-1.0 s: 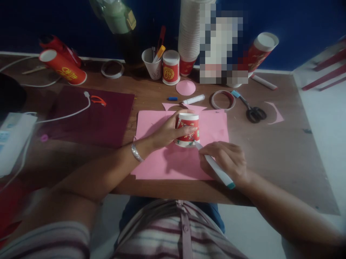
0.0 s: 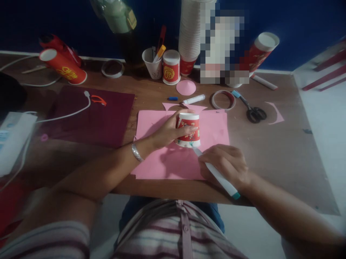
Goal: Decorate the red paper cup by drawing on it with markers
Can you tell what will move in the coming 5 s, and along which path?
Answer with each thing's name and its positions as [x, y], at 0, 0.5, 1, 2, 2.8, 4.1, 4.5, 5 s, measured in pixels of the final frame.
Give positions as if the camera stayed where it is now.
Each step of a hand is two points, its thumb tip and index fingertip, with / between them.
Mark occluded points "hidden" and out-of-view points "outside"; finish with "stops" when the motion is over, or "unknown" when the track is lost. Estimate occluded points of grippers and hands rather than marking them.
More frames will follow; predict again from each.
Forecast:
red paper cup with cartoon print: [188, 129] [188, 130] [188, 130] [186, 128] [187, 130] [193, 120] stops
white marker with teal end: [217, 175] [214, 171] [213, 170] [216, 173] [213, 177] [220, 140] [218, 142] [214, 145]
left hand: [198, 129]/[193, 115] [197, 128]/[193, 114] [197, 129]/[193, 115] [194, 123]/[193, 114] [195, 129]/[191, 110] [197, 145]/[201, 115] [199, 141]/[199, 115] [198, 144]/[199, 117]
right hand: [202, 157]/[198, 163] [200, 155]/[197, 160] [199, 154]/[196, 158] [203, 159]/[199, 162] [199, 162]/[196, 165] [212, 136]/[207, 139] [211, 135]/[208, 140] [204, 138]/[203, 141]

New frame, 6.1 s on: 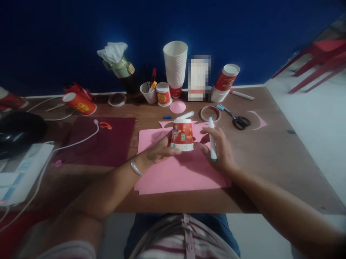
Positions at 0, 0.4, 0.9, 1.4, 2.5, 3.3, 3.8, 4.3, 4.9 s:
red paper cup with cartoon print: [183, 135] [184, 138] [179, 134] [180, 135] [187, 141] [185, 143] stops
white marker with teal end: [212, 140] [213, 138] [204, 132] [203, 130] [199, 124] [197, 127] [200, 130] [203, 128] [212, 122]
dark blue marker cap: [168, 117] [168, 117] [168, 117] [168, 117] [168, 117] [168, 117] [168, 117] [166, 114] [165, 110]
left hand: [182, 154]/[189, 135] [187, 157]/[190, 134] [184, 151]/[188, 133] [187, 153]/[190, 134] [190, 159]/[187, 127] [171, 154]/[179, 132] [171, 123]/[171, 119] [169, 115]/[169, 116] [166, 113]/[168, 114]
right hand: [200, 143]/[201, 129] [203, 138]/[201, 130] [199, 142]/[196, 125] [202, 137]/[195, 122] [193, 134]/[191, 117] [193, 139]/[188, 121] [193, 132]/[189, 121] [194, 129]/[191, 117] [204, 118]/[204, 118]

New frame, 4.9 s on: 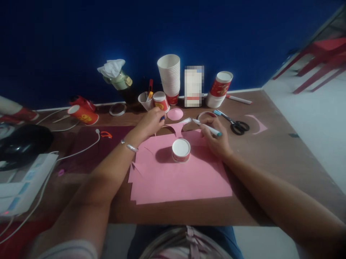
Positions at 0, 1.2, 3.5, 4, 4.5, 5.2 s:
white marker with teal end: [208, 128] [204, 125] [211, 109] [211, 110] [217, 103] [193, 120]
dark blue marker cap: [163, 118] [182, 121] hidden [172, 136] [158, 122] [177, 126]
light blue marker cap: [217, 112] [217, 112] hidden hidden hidden [187, 125]
left hand: [163, 120]/[166, 121] [181, 119]/[182, 118] unknown
right hand: [200, 125]/[200, 125] [201, 123]/[199, 123] [214, 118]/[207, 115] [216, 121]/[207, 115] [217, 114]/[213, 113] [189, 127]/[187, 124]

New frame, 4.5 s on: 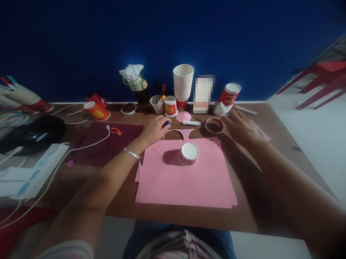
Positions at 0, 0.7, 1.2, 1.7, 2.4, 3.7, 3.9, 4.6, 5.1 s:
white marker with teal end: [224, 111] [201, 124] [204, 123] [222, 114] [204, 119] [193, 135] [192, 137] [192, 134] [201, 134]
dark blue marker cap: [168, 123] [185, 129] [183, 122] [213, 111] [211, 116] stops
light blue marker cap: hidden [195, 128] [192, 124] [213, 118] [196, 122] [184, 133] [183, 135] [184, 132] [186, 130]
white marker with orange end: [159, 103] [159, 103] [159, 103] [159, 103] [159, 103] [159, 103] [159, 103] [146, 93] [195, 127]
orange marker cap: [163, 99] [163, 99] [163, 99] [163, 99] [163, 99] [163, 99] [163, 99] [151, 89] [177, 126]
left hand: [169, 125]/[171, 124] [185, 132]/[191, 131] [189, 124]/[191, 123] [204, 113]/[211, 107] [194, 123]/[188, 125] [170, 133]/[174, 132] [162, 124]/[164, 121] [153, 92]/[153, 90] [190, 129]/[186, 127]
right hand: [223, 121]/[219, 120] [196, 131]/[195, 128] [198, 129]/[197, 126] [213, 121]/[210, 117] [198, 129]/[193, 128] [195, 135]/[193, 136] [192, 137]/[190, 137] [194, 135]/[192, 136] [191, 133]/[191, 124]

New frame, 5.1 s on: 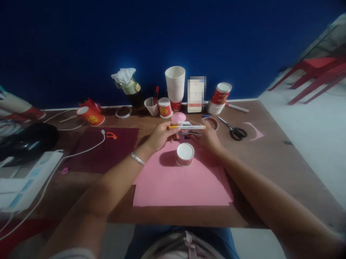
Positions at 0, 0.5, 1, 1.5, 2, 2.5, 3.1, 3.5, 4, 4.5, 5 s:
red paper cup with cartoon print: [185, 154] [185, 154] [185, 154] [185, 145] [183, 146] [186, 143] stops
white marker with orange end: [190, 127] [215, 116] [201, 123] [218, 123] [201, 157] [209, 157] [216, 169] [215, 171] [217, 174] [217, 177] [216, 177]
orange marker cap: [172, 127] [173, 135] stops
left hand: [185, 129]/[181, 128] [178, 136]/[177, 141] [176, 149]/[180, 133] [189, 139]/[188, 139] [187, 142]/[189, 142] [192, 161]/[191, 142] [194, 159]/[189, 141] [195, 161]/[192, 143] stops
right hand: [187, 133]/[187, 125] [212, 113]/[208, 116] [203, 120]/[200, 122] [209, 118]/[210, 120] [189, 161]/[189, 159] [199, 157]/[194, 155] [201, 163]/[197, 160] [200, 164]/[193, 161] [199, 164]/[198, 162] [198, 165]/[198, 166] [198, 164]/[198, 166]

